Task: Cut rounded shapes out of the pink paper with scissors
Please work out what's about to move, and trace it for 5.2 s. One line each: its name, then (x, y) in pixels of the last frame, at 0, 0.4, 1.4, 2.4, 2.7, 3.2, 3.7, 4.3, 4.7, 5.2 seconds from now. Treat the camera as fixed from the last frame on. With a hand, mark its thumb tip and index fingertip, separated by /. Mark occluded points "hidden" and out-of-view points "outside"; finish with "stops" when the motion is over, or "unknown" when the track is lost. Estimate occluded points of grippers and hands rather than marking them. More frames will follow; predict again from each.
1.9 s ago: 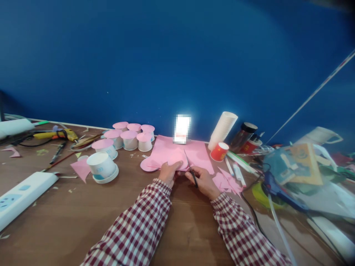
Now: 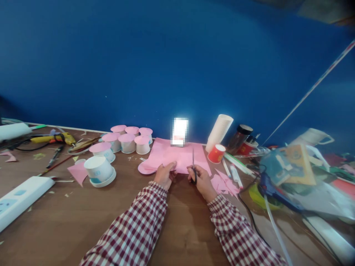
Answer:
black-handled scissors: (194, 167) (192, 168) (188, 169) (186, 177) stops
rounded pink paper piece: (172, 160) (174, 158) (174, 158) (179, 161) (179, 161) (178, 161) (178, 161) (178, 161) (176, 161) (175, 160)
left hand: (178, 161)/(175, 161) (178, 161)/(175, 162) (175, 161)/(173, 161) (183, 163)/(186, 165) (181, 163)/(182, 164) (181, 162)/(182, 164) (181, 163)/(182, 164) (181, 163)/(181, 165) (179, 162)/(179, 164) (177, 161)/(180, 159)
right hand: (188, 169)/(188, 169) (185, 172)/(188, 168) (185, 174)/(192, 177) (179, 183)/(183, 181) (179, 185)/(180, 181) (181, 184)/(179, 180) (180, 188)/(179, 181) (181, 188)/(180, 181) (181, 188)/(181, 181) (180, 182)/(182, 173)

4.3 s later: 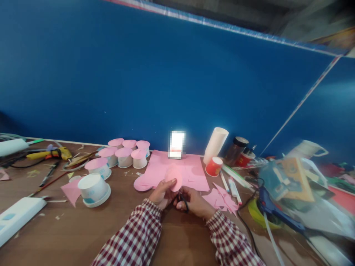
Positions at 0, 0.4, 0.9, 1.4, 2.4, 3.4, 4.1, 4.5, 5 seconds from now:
black-handled scissors: (182, 197) (180, 196) (182, 194) (184, 182) (203, 178) (183, 185) stops
rounded pink paper piece: (174, 177) (173, 176) (172, 175) stops
left hand: (177, 180)/(178, 181) (176, 178)/(176, 180) (174, 176)/(176, 174) (172, 175)/(170, 174) stops
right hand: (177, 207)/(176, 198) (177, 207)/(177, 198) (176, 200)/(178, 189) (180, 190)/(183, 179) (205, 175)/(203, 170) (179, 193)/(179, 186) stops

